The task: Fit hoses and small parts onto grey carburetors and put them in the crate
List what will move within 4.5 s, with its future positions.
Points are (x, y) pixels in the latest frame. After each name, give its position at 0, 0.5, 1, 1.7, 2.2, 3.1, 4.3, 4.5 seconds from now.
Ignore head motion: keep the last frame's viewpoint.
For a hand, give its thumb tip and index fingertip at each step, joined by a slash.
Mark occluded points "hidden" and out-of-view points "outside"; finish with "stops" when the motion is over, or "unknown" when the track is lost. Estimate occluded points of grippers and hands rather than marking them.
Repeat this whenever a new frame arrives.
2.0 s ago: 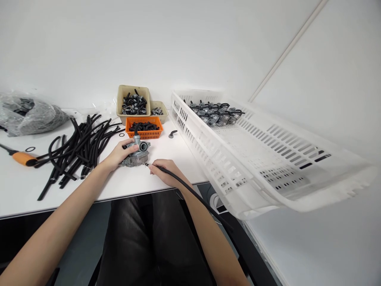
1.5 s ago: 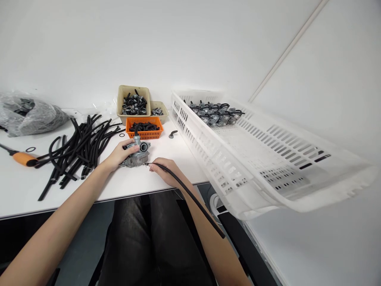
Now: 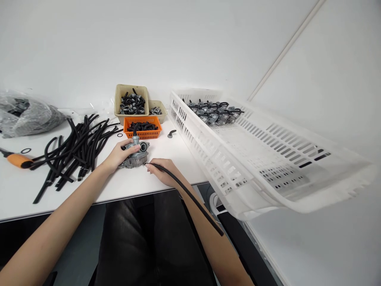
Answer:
long black rubber hose: (189, 193) (190, 174) (190, 176) (189, 181) (190, 187) stops

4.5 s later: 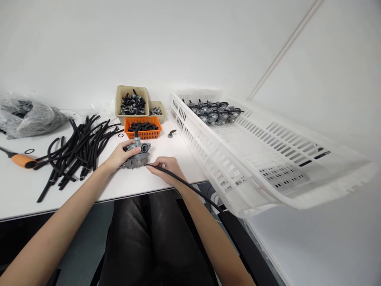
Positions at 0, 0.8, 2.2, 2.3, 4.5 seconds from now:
grey metal carburetor: (138, 156) (137, 157) (137, 156) (137, 156) (129, 145)
long black rubber hose: (190, 187) (190, 184) (189, 182) (189, 181) (173, 155)
left hand: (142, 148)/(142, 147) (141, 147)/(142, 146) (141, 147)/(143, 145) (141, 147)/(142, 145) (124, 133)/(132, 138)
right hand: (148, 167)/(153, 172) (148, 166)/(149, 170) (150, 165)/(147, 164) (150, 165)/(147, 164) (166, 151)/(153, 163)

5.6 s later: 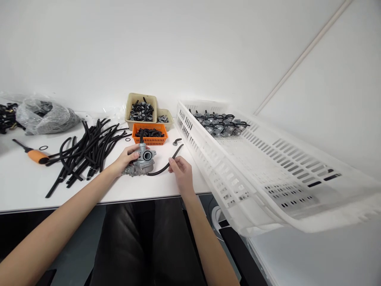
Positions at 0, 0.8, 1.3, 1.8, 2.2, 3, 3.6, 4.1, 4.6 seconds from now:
grey metal carburetor: (142, 161) (143, 172) (145, 172) (142, 170) (142, 169) (142, 168) (142, 170) (142, 172) (142, 174)
long black rubber hose: (167, 167) (155, 172) (157, 174) (162, 169) (163, 170) (160, 168) (160, 168) (157, 167) (156, 167)
left hand: (141, 154)/(148, 150) (142, 167)/(154, 157) (143, 167)/(155, 157) (137, 162)/(154, 156) (138, 160)/(154, 154) (138, 160)/(153, 153) (138, 162)/(154, 154) (139, 165)/(154, 156) (141, 168)/(155, 157)
right hand: (169, 158)/(171, 167) (158, 166)/(156, 169) (158, 165)/(154, 168) (162, 164)/(164, 170) (162, 167)/(169, 166) (156, 173)/(165, 168) (156, 173)/(166, 165) (153, 176)/(160, 166) (152, 176)/(159, 163)

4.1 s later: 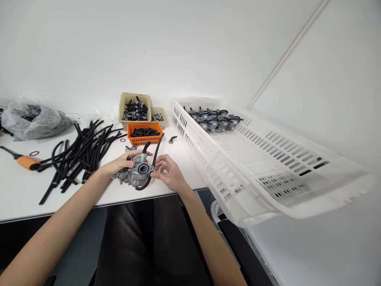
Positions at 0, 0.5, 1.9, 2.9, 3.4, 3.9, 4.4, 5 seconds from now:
long black rubber hose: (153, 165) (153, 165) (151, 163) (145, 160) (142, 159) stops
left hand: (134, 165)/(150, 154) (137, 167)/(151, 156) (136, 169)/(149, 148) (135, 168)/(140, 155) (137, 167)/(139, 157) (137, 163)/(140, 155) stops
right hand: (149, 174)/(157, 164) (149, 175)/(155, 162) (149, 177)/(150, 155) (149, 176)/(148, 161) stops

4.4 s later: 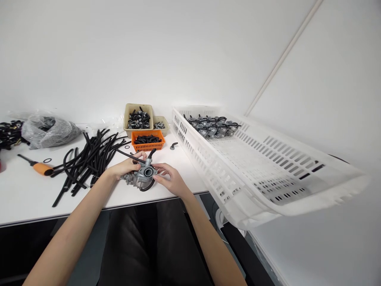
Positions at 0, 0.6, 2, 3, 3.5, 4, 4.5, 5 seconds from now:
grey metal carburetor: (143, 175) (144, 175) (144, 175) (144, 174) (146, 173) (142, 176) (144, 174) (149, 167)
long black rubber hose: (143, 162) (144, 162) (144, 161) (144, 161) (146, 158) (130, 154) (135, 151) (147, 154)
left hand: (142, 167)/(143, 161) (142, 167)/(146, 161) (142, 167)/(146, 162) (141, 167)/(145, 162) (145, 165)/(148, 159) (148, 163)/(148, 161) (150, 164)/(150, 158) (151, 159)/(155, 157)
right hand: (153, 176)/(152, 165) (152, 177)/(149, 165) (149, 189)/(149, 163) (151, 185)/(150, 163) (154, 151)/(150, 148) (131, 157)/(133, 154) (136, 154)/(133, 154) (149, 149)/(148, 148)

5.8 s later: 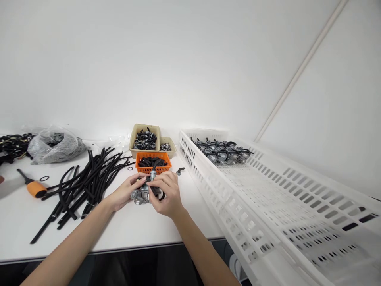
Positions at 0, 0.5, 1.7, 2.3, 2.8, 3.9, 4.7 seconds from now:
grey metal carburetor: (148, 191) (147, 190) (141, 175) (141, 176) (141, 177) (144, 176) (147, 181)
long black rubber hose: (151, 184) (152, 183) (143, 174) (142, 175) (143, 175) (146, 174) (150, 180)
left hand: (148, 178)/(150, 177) (147, 176)/(149, 177) (140, 170)/(136, 165) (137, 171)/(135, 165) (138, 171)/(135, 165) (139, 170)/(137, 166) (144, 174)/(143, 171)
right hand: (152, 190)/(148, 186) (154, 185)/(150, 183) (160, 180)/(149, 176) (159, 180)/(150, 178) (159, 177)/(152, 179) (156, 176)/(157, 167) (148, 182)/(154, 167)

